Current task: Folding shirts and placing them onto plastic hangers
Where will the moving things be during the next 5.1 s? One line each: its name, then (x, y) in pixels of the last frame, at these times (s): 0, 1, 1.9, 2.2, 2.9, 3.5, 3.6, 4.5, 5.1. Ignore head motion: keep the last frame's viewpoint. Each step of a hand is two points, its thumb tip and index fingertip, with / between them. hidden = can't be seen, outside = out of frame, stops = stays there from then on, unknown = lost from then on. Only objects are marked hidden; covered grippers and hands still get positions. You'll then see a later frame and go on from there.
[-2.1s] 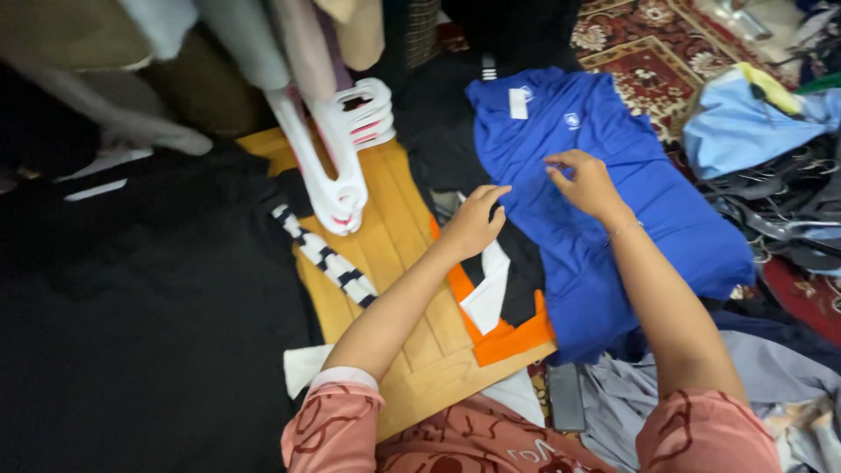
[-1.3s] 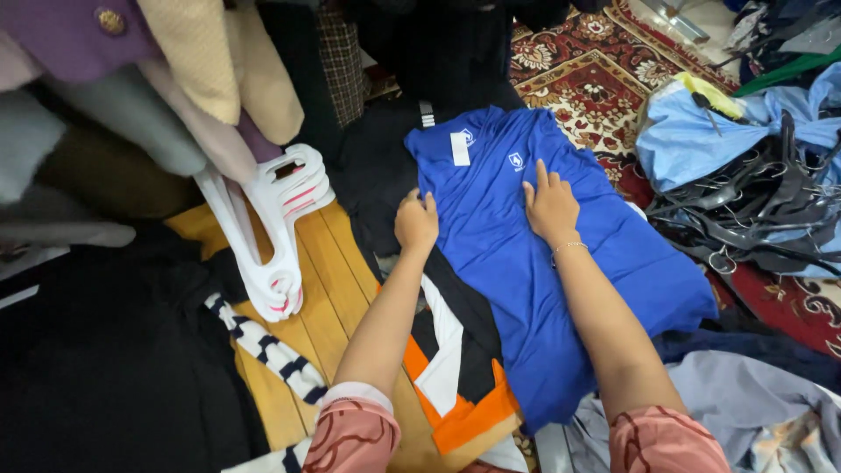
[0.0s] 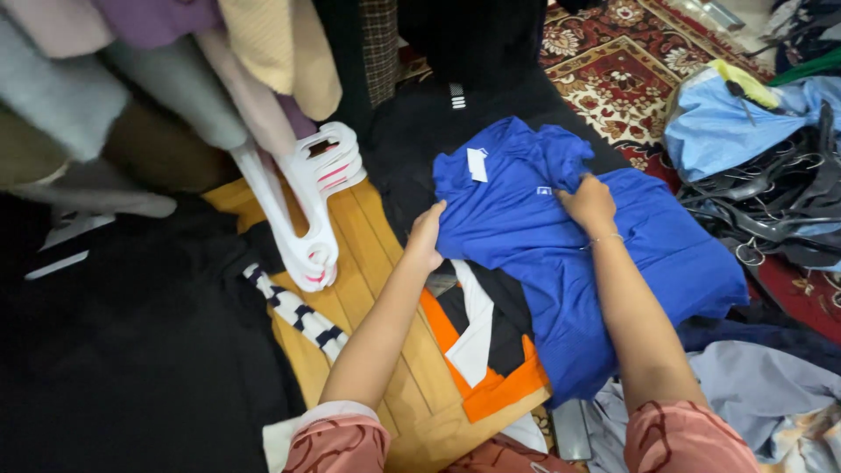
royal blue T-shirt: (572, 243) (478, 292) (378, 329) (377, 334) (353, 332) (294, 291) (298, 305) (258, 315) (347, 388)
left hand: (446, 198)/(449, 204) (305, 299)/(316, 288) (178, 369)/(181, 402) (195, 364)/(198, 378) (92, 333)/(112, 325) (101, 393)/(14, 344) (150, 444)/(92, 345) outside outside
right hand: (559, 195)/(581, 181) (396, 179)/(402, 168) (444, 194)/(455, 207) (429, 219)/(432, 216) (437, 168)/(438, 164) (474, 182)/(457, 169) (472, 194)/(453, 176) (518, 199)/(518, 194) (532, 360)/(524, 353)

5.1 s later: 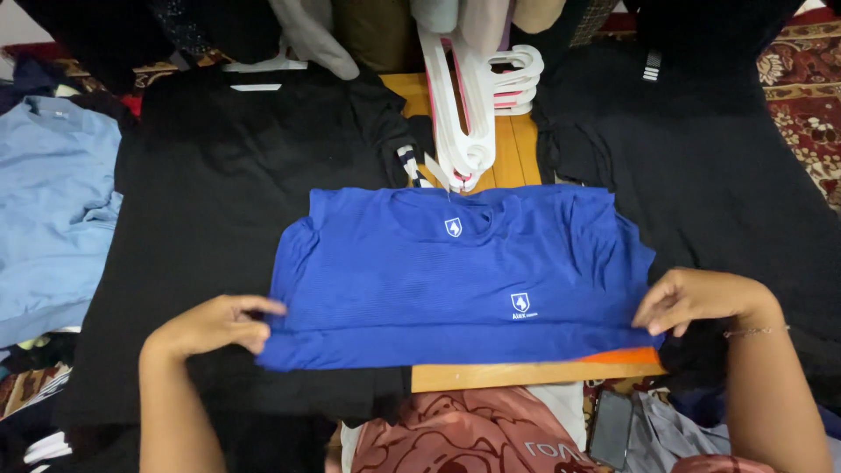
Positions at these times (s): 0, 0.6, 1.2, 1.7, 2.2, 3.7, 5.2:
white plastic hanger: hidden (467, 99) (474, 97) (505, 129) (521, 155) (499, 111) (517, 186)
white plastic hanger: hidden hidden (451, 109) (460, 113) (462, 131) (469, 130) (454, 90)
left hand: (269, 332)/(283, 314) (420, 198)/(429, 189) (388, 206)/(402, 198) (391, 220)/(399, 179) (427, 196)/(412, 168) (462, 208)/(446, 181) (375, 214)/(382, 189)
right hand: (649, 332)/(636, 326) (486, 135)/(497, 113) (469, 129)/(514, 92) (560, 205)/(576, 136) (587, 233)/(594, 164) (538, 190)/(555, 155) (614, 243)/(602, 196)

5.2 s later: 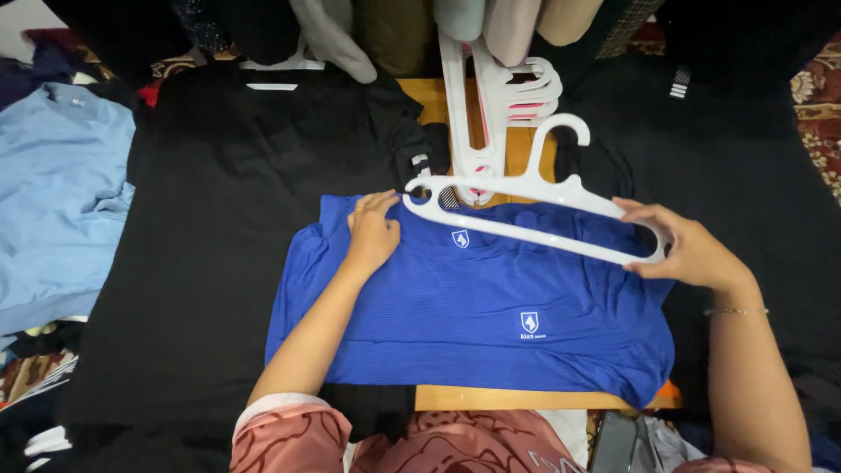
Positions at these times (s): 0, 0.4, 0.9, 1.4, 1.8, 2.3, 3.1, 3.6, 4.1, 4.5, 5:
white plastic hanger: (536, 208) (518, 221) (486, 225) (466, 223) (473, 225) (448, 226) (422, 201) (424, 204) (432, 207) (443, 210) (449, 201)
left hand: (389, 226)/(398, 201) (391, 222)/(400, 193) (424, 229)/(426, 193) (409, 220)/(401, 182) (425, 226)/(420, 189) (411, 213)/(402, 180) (364, 214)/(351, 204) (365, 215)/(352, 206) (372, 220)/(360, 207) (383, 220)/(374, 205) (388, 216)/(378, 201)
right hand: (633, 274)/(623, 225) (611, 284)/(601, 246) (562, 275)/(559, 240) (541, 275)/(548, 247) (545, 278)/(555, 251) (511, 273)/(522, 249) (485, 249)/(469, 235) (504, 257)/(502, 247) (550, 236)/(564, 230) (529, 233)/(537, 227) (515, 242)/(534, 193)

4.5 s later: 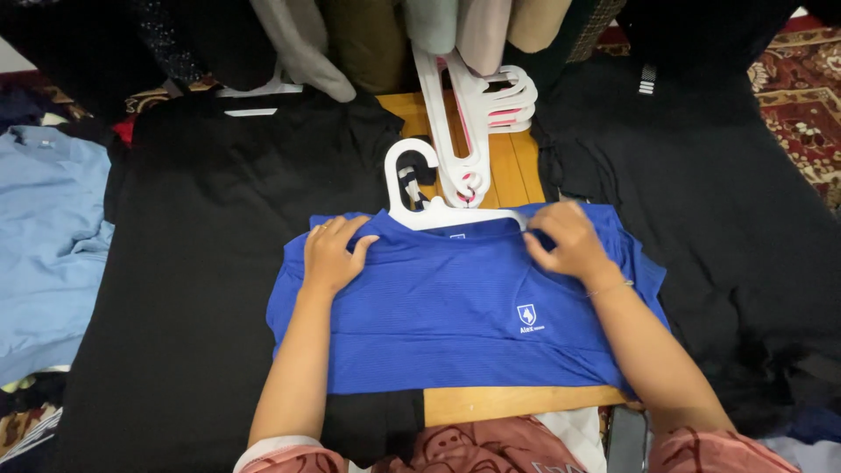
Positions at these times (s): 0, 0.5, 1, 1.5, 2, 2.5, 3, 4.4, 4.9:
royal blue T-shirt: (460, 302) (459, 299) (464, 300) (468, 295) (465, 287) (463, 284) (404, 284) (254, 227) (248, 223)
white plastic hanger: (436, 219) (442, 212) (455, 217) (462, 199) (468, 185) (465, 181) (339, 198) (210, 102) (189, 105)
left hand: (377, 235)/(367, 221) (382, 231)/(371, 216) (400, 234)/(392, 218) (397, 235)/(392, 204) (331, 215)/(336, 189) (317, 263)/(307, 249) (165, 304)/(168, 287) (20, 317)/(37, 310) (53, 298)/(50, 288)
right hand: (523, 235)/(530, 228) (511, 244)/(524, 195) (501, 261)/(508, 199) (515, 246)/(534, 190) (524, 235)/(551, 179) (521, 236)/(547, 180) (422, 254)/(433, 196) (287, 136)/(303, 102) (269, 120)/(287, 82)

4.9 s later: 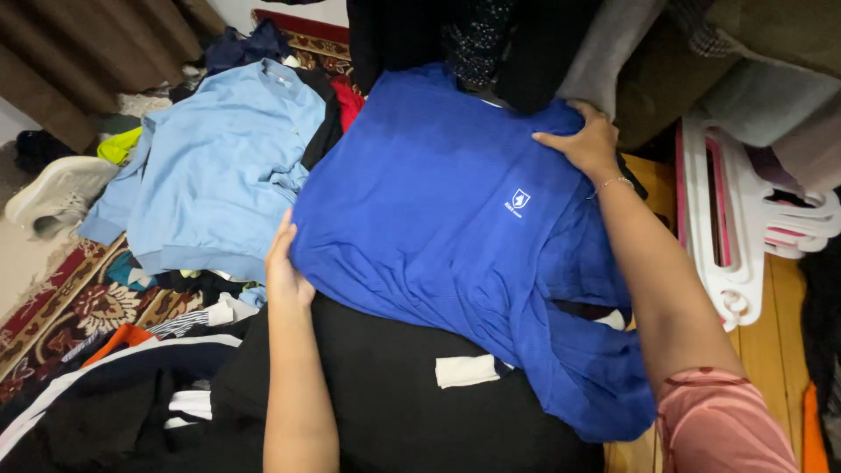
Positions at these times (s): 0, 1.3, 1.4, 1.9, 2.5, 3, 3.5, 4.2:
royal blue T-shirt: (460, 223) (482, 231) (481, 233) (479, 236) (477, 238) (454, 273) (455, 290) (455, 284)
white plastic hanger: (489, 100) (514, 108) stops
left hand: (293, 224)/(286, 210) (348, 254)/(346, 248) (348, 248)/(347, 237) (312, 240)/(302, 241) (293, 261)/(294, 244) (288, 296)/(277, 300) (335, 283)/(308, 258) (592, 357)/(583, 332)
right hand: (538, 138)/(570, 106) (544, 368)/(568, 335) (553, 366)/(566, 342) (638, 295)/(599, 297) (616, 349)/(603, 325) (581, 414)/(566, 392) (626, 334)/(621, 333) (761, 183)/(769, 170)

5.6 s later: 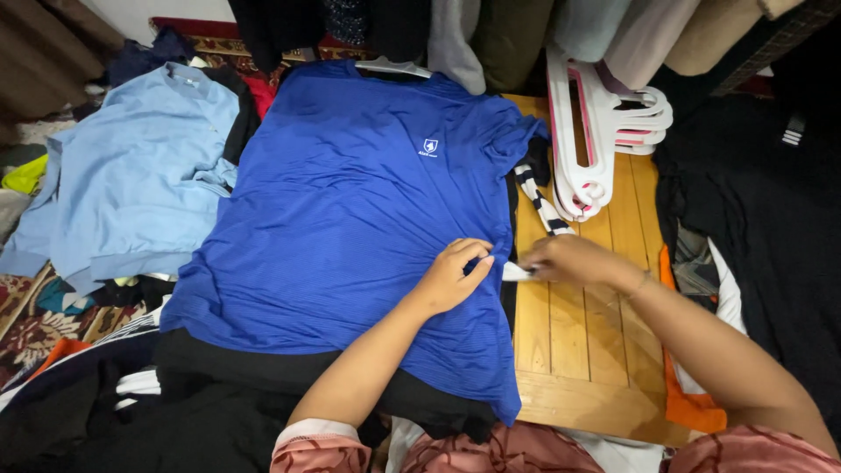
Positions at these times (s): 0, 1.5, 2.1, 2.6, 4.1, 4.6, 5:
royal blue T-shirt: (368, 230) (366, 233) (362, 253) (374, 263) (352, 227) (351, 233) (360, 236)
black-and-white striped garment: (545, 221) (592, 248) stops
left hand: (490, 260)/(483, 265) (196, 287)/(190, 294) (112, 317)/(107, 309) (345, 226)/(339, 208) (387, 195)/(385, 175) (388, 192)/(386, 172) (336, 168)/(331, 150)
right hand: (538, 280)/(534, 273) (469, 366)/(467, 327) (485, 369)/(490, 375) (461, 196)/(459, 195) (421, 94)/(428, 76) (419, 102)/(428, 101) (381, 147)/(389, 123)

